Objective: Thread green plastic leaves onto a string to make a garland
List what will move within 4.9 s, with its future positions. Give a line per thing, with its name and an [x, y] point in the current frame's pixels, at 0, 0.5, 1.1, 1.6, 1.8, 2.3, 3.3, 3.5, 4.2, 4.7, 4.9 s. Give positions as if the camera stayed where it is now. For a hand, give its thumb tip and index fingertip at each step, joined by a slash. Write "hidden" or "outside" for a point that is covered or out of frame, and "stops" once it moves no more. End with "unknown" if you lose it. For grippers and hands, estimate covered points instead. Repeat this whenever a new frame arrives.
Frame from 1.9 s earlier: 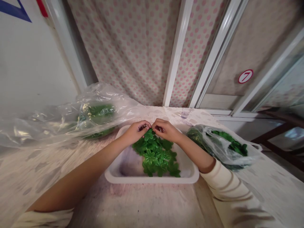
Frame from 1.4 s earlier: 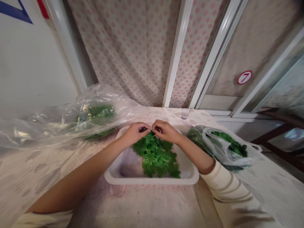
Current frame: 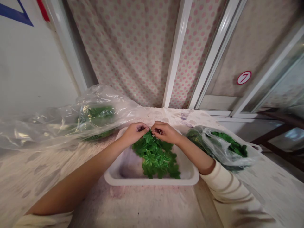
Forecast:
stack of green plastic leaves: [149, 133] [150, 134] [149, 134] [148, 132] [148, 131] [148, 125] [150, 128] [149, 127] [148, 123] stops
left hand: [150, 129]/[149, 132] [151, 133]/[152, 134] [151, 134]/[151, 134] [149, 127]/[150, 132] [148, 125]/[150, 129] [150, 128]/[150, 123] [149, 127]/[149, 129] [148, 126]/[148, 127] [146, 125]/[141, 118] [148, 126]/[143, 119] [148, 126]/[145, 119]
right hand: [154, 133]/[153, 134] [154, 133]/[153, 134] [154, 134]/[152, 134] [154, 133]/[153, 134] [155, 132]/[153, 133] [157, 129]/[156, 129] [153, 130]/[153, 125] [153, 130]/[153, 130] [151, 133]/[155, 133] stops

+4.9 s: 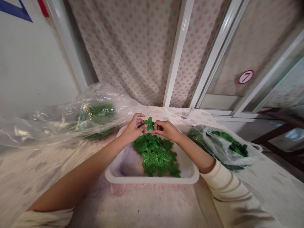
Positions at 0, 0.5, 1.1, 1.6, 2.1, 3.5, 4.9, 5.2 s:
left hand: [148, 125]/[145, 118] [148, 126]/[146, 119] [151, 129]/[149, 119] [152, 131]/[150, 119] [149, 128]/[148, 119] [142, 122]/[146, 116] [151, 134]/[157, 124] [151, 132]/[155, 118]
right hand: [152, 133]/[156, 131] [151, 133]/[155, 131] [153, 130]/[154, 131] [153, 129]/[155, 131] [155, 126]/[156, 129] [156, 127]/[161, 129] [152, 132]/[156, 133] [153, 130]/[156, 133]

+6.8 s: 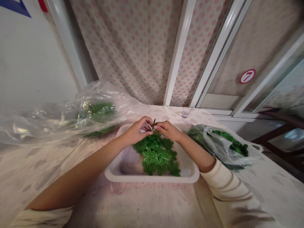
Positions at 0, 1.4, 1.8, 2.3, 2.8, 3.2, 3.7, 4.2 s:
left hand: [153, 133]/[152, 125] [153, 134]/[152, 125] [154, 134]/[155, 126] [149, 124]/[150, 122] [152, 127]/[151, 122] stops
right hand: [154, 127]/[159, 134] [155, 126]/[158, 133] [155, 126]/[158, 133] [156, 123]/[157, 130] [155, 125]/[155, 126] [155, 126]/[151, 122] stops

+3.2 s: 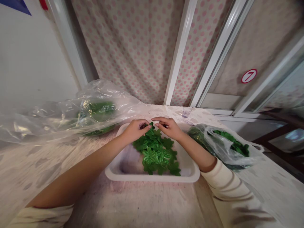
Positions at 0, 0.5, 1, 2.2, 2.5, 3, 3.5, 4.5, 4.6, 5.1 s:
left hand: [152, 127]/[150, 129] [150, 124]/[150, 126] [151, 126]/[150, 128] [151, 129]/[152, 130] [152, 129]/[151, 130] [152, 128]/[150, 129] [149, 125]/[151, 122] [152, 131]/[151, 132] [152, 130]/[152, 132] [147, 119]/[150, 124]
right hand: [155, 125]/[151, 122] [156, 125]/[150, 121] [155, 126]/[151, 123] [154, 129]/[153, 128] [154, 130]/[153, 128] stops

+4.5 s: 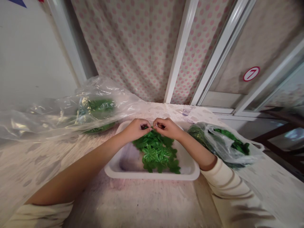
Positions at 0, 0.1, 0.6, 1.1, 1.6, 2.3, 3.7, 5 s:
stack of green plastic leaves: [150, 129] [150, 129] [147, 125] [147, 120] [145, 117] [142, 114] [151, 127] [149, 123]
left hand: [152, 129]/[151, 130] [152, 128]/[151, 130] [147, 117]/[150, 122] [147, 119]/[148, 116] [146, 118]/[145, 107] [143, 115]/[138, 105] [152, 131]/[153, 116] [147, 118]/[149, 121]

